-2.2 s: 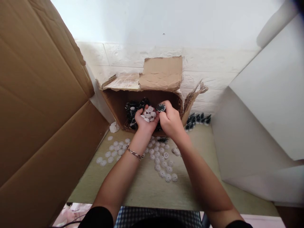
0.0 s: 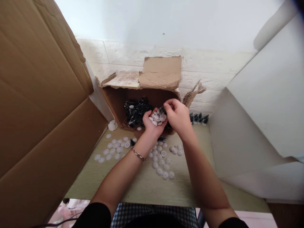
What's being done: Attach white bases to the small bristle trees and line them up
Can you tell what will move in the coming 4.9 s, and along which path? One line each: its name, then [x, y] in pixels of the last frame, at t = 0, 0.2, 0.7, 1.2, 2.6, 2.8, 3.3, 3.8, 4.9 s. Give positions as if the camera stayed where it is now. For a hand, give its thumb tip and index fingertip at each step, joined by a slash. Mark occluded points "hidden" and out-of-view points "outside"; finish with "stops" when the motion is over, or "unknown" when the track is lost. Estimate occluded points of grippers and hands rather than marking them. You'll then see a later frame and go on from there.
small green bristle tree: [162, 111] [161, 112] [160, 112] [161, 112] [159, 114] [159, 114] [157, 116] [157, 118] [154, 121]
right hand: [167, 104]/[164, 106] [167, 105]/[163, 106] [166, 105]/[162, 106] [167, 105]/[163, 106] [164, 107]/[160, 109] [163, 107]/[159, 104] [157, 108]/[152, 111] [154, 115]/[151, 111] [161, 131]/[155, 116]

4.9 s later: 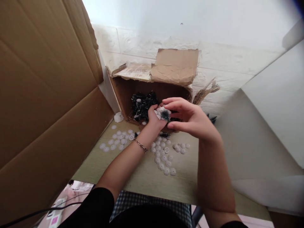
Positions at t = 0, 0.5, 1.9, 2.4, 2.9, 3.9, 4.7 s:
handful of white round bases: hidden [157, 108] [154, 106] stops
small green bristle tree: [165, 115] [216, 109] hidden hidden hidden hidden hidden
small green bristle tree: [165, 135] [165, 135] [165, 135] [165, 135] [165, 131] [164, 123] [163, 115]
right hand: [172, 126]/[165, 110] [226, 108]/[224, 100] unknown

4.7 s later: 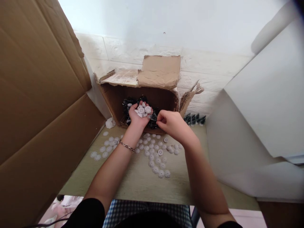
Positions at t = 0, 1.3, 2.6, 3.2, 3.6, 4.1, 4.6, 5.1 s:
small green bristle tree: [153, 118] [149, 118] [148, 117] [149, 114] [151, 114] [155, 113] stops
right hand: [163, 122]/[160, 123] [153, 125]/[151, 124] [153, 124]/[150, 124] [154, 120]/[150, 112] [156, 119]/[152, 112] [161, 115]/[156, 111] stops

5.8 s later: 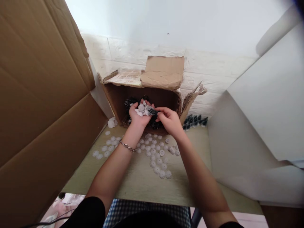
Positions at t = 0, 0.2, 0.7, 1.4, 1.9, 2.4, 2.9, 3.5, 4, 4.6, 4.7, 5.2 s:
small green bristle tree: [152, 111] [153, 110] [155, 112] [157, 113] [153, 113] [153, 114] [152, 118] [201, 105] [204, 116] [206, 120] stops
right hand: [159, 114]/[154, 110] [161, 112]/[155, 109] [163, 112]/[157, 110] [165, 111]/[159, 109] [159, 114]/[155, 112] [158, 115]/[154, 111] [152, 125]/[152, 108] [208, 117]/[200, 94] [201, 108]/[205, 110] [203, 118]/[205, 123] stops

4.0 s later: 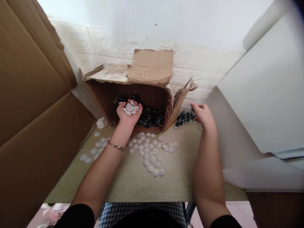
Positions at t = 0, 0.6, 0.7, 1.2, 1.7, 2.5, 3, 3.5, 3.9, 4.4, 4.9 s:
right hand: [192, 104]/[196, 106] [194, 114]/[196, 119] [194, 115]/[196, 119] [196, 115]/[197, 118] [197, 121]/[198, 117] [198, 121]/[197, 117] [195, 118]/[194, 121] [195, 117]/[192, 123] [197, 116]/[193, 121] stops

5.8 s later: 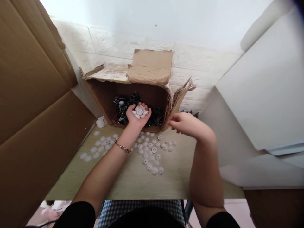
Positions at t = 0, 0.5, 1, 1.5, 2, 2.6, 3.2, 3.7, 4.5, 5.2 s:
small green bristle tree: hidden hidden hidden [152, 110] [151, 111] [150, 113] [153, 108] [154, 114] [147, 114] [147, 111]
right hand: [171, 123]/[170, 128] [153, 130]/[152, 127] [148, 125]/[151, 120] [148, 121]/[149, 116] [153, 116]/[152, 112] [153, 116]/[151, 113] [159, 111]/[155, 108] [162, 113]/[160, 114] [156, 115]/[154, 116] [156, 112]/[154, 112]

